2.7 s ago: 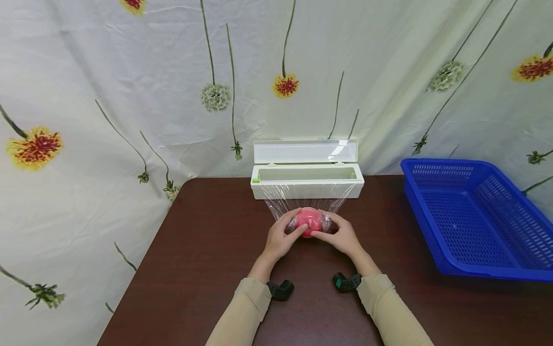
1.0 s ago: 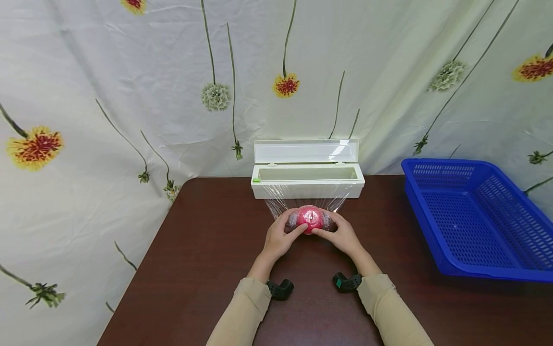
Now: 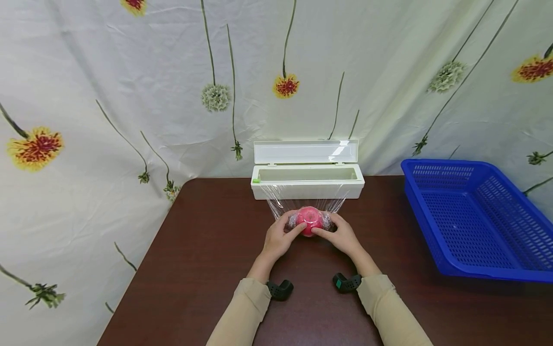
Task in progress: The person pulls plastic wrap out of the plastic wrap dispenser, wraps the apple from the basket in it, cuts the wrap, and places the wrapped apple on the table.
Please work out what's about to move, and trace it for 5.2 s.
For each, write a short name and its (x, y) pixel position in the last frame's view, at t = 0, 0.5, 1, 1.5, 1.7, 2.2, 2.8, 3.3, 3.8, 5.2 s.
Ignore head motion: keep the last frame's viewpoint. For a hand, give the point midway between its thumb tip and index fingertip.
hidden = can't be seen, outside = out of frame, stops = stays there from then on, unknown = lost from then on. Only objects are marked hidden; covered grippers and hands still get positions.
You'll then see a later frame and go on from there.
clear plastic wrap sheet: (307, 202) (307, 202) (308, 203) (309, 203) (310, 204) (310, 202) (306, 203) (280, 201) stops
left hand: (291, 217) (291, 217) (290, 216) (290, 215) (290, 215) (283, 213) (273, 209) (255, 202) (247, 191) (251, 178)
right hand: (305, 220) (304, 220) (304, 221) (304, 218) (303, 219) (307, 216) (313, 208) (306, 202) (295, 188) (271, 177)

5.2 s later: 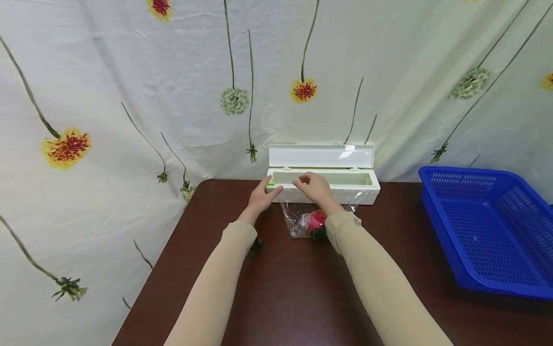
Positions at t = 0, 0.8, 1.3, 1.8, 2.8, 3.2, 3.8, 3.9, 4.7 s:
right hand: (286, 180) (274, 183) (269, 183) (264, 184) (264, 184) (266, 184) (268, 185) stops

